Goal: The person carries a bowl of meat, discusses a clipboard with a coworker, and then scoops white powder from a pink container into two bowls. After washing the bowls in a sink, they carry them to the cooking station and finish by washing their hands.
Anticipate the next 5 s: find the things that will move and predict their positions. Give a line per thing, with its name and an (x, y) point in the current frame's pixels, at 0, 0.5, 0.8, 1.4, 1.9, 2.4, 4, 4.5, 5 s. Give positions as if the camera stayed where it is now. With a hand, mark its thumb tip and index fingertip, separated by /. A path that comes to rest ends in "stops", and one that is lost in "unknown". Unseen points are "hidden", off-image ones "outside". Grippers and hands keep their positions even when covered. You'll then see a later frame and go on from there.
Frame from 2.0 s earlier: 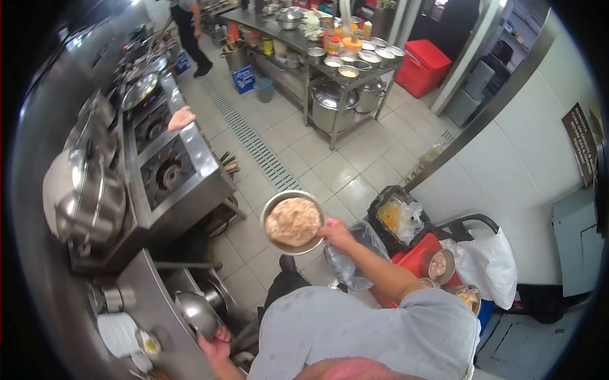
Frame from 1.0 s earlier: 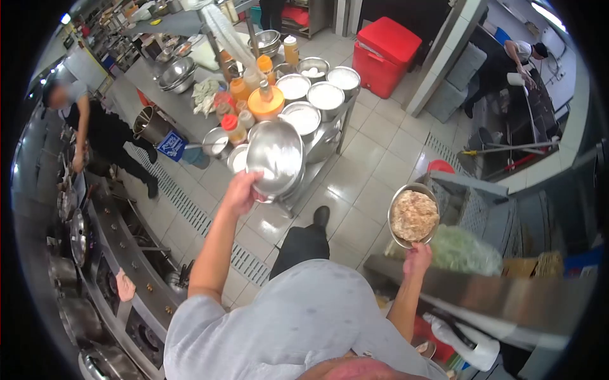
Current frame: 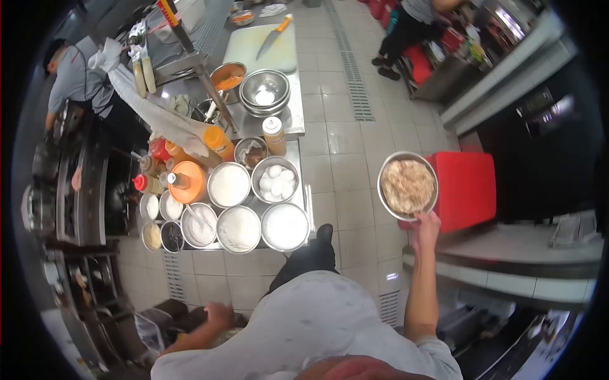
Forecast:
steel bowl of minced meat: (407, 186) (341, 68) (292, 50) (275, 50) (275, 50) (275, 50) (275, 50) (275, 50) hidden
clipboard with papers: hidden hidden hidden hidden hidden hidden hidden outside (458, 31)
orange pencil: hidden hidden hidden hidden hidden hidden hidden outside (409, 2)
left hand: (238, 308)/(233, 300) (316, 294)/(308, 287) (358, 146)/(348, 141) (354, 63)/(351, 62) (400, 31)/(407, 37) (382, 19)/(384, 29) unknown
right hand: (417, 214)/(418, 205) (362, 78)/(362, 77) (311, 51)/(308, 51) (390, 114)/(389, 122) (398, 26)/(389, 28) (379, 35)/(372, 31) unknown

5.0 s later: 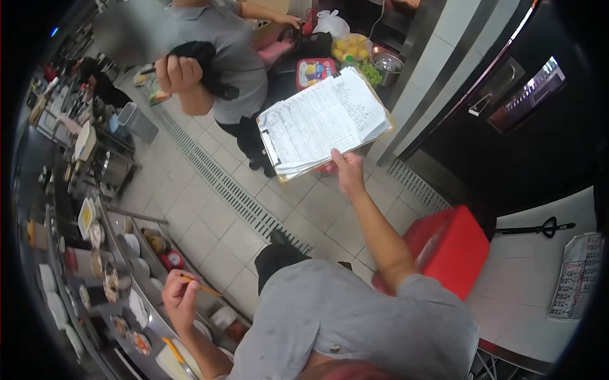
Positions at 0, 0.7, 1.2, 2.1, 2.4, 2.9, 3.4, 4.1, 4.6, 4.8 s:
clipboard with papers: (324, 123) (312, 88) (317, 82) stops
orange pencil: (201, 286) (238, 122) (274, 87) (336, 37) (325, 44) (320, 39) stops
left hand: (195, 282)/(195, 284) (238, 137)/(240, 136) (251, 135)/(253, 134) (282, 135)/(280, 135) (248, 195)/(246, 199) (254, 184)/(252, 186) (297, 147)/(300, 146) (366, 162)/(376, 180) (382, 162)/(381, 173) (385, 175)/(366, 186)
right hand: (333, 151)/(328, 159) (298, 91)/(292, 94) (296, 88)/(290, 94) (349, 71)/(349, 68) (334, 65)/(334, 62) (379, 129)/(381, 134) (358, 203)/(356, 207) (343, 138)/(339, 146) (371, 167)/(372, 155) (364, 187)/(365, 177)

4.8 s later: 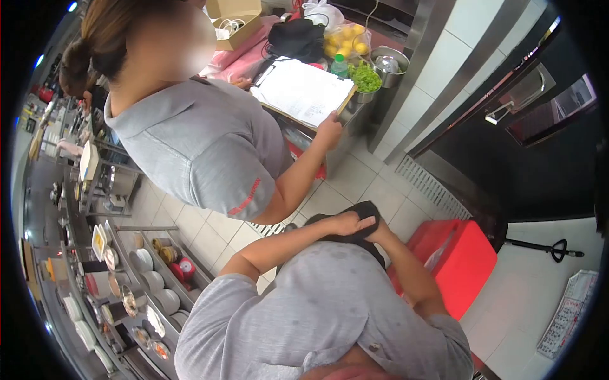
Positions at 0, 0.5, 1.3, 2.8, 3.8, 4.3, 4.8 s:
left hand: (373, 224)/(353, 229) (266, 262)/(264, 268) (262, 271)/(264, 274) (335, 311)/(335, 313) (335, 299)/(336, 300) (338, 294)/(339, 296) (338, 293)/(337, 295)
right hand: (351, 231)/(354, 217) (361, 112)/(349, 97) (384, 120)/(384, 116) (409, 229)/(416, 228) (409, 214)/(413, 213) stops

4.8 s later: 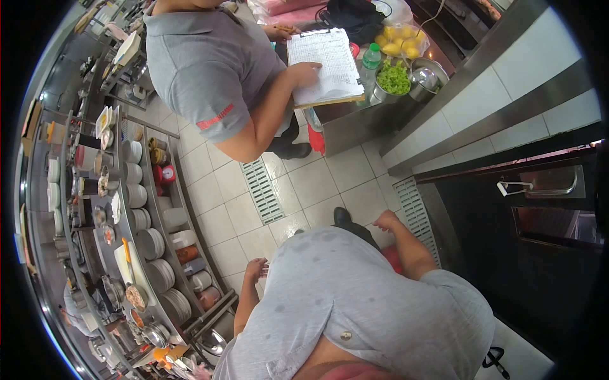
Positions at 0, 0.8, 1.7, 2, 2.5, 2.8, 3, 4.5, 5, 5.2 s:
left hand: (266, 258)/(266, 260) (265, 261)/(267, 265) (271, 274)/(271, 274) (265, 287)/(266, 290) (242, 312)/(244, 312) (223, 300)/(226, 299) (218, 300)/(221, 299) (203, 207)/(204, 210) (220, 222)/(221, 225) (222, 224)/(223, 227)
right hand: (373, 225)/(379, 225) (371, 228)/(378, 228) (368, 232)/(373, 232) (367, 246)/(370, 247) (352, 263)/(360, 264) (323, 291)/(328, 292) (315, 310)/(318, 309) (318, 251)/(321, 252) (332, 232)/(339, 235) (333, 229)/(339, 233)

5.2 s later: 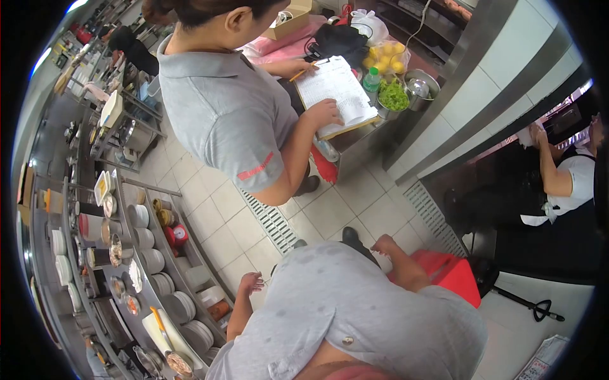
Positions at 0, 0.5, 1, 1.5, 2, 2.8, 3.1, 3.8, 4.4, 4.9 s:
left hand: (261, 272)/(261, 275) (262, 274)/(263, 277) (263, 276)/(263, 279) (264, 275)/(264, 277) (262, 282)/(264, 285) (292, 318)/(296, 319) (284, 313)/(289, 314) (249, 267)/(251, 270) (253, 269)/(255, 272) (256, 269)/(257, 273)
right hand: (371, 249)/(378, 250) (371, 249)/(378, 250) (370, 249)/(377, 250) (370, 246)/(377, 247) (358, 81)/(346, 72) (326, 70)/(328, 71) (331, 69)/(327, 66) (398, 218)/(404, 211) (387, 244)/(393, 241) (389, 241)/(395, 239)

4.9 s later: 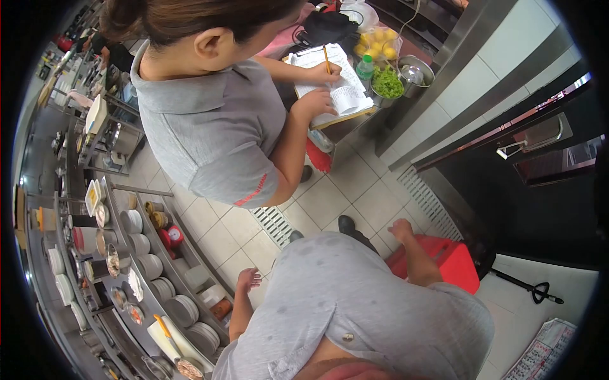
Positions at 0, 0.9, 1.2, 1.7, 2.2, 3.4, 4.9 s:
left hand: (256, 268)/(258, 271) (259, 267)/(261, 271) (259, 267)/(261, 271) (259, 270)/(262, 274) (259, 273)/(262, 277) (274, 290)/(275, 291) (303, 276)/(303, 277)
right hand: (388, 230)/(394, 228) (386, 231)/(391, 227) (384, 230)/(390, 227) (382, 229)/(388, 224) (381, 227)/(386, 223) (335, 81)/(337, 74) (321, 58)/(324, 53)

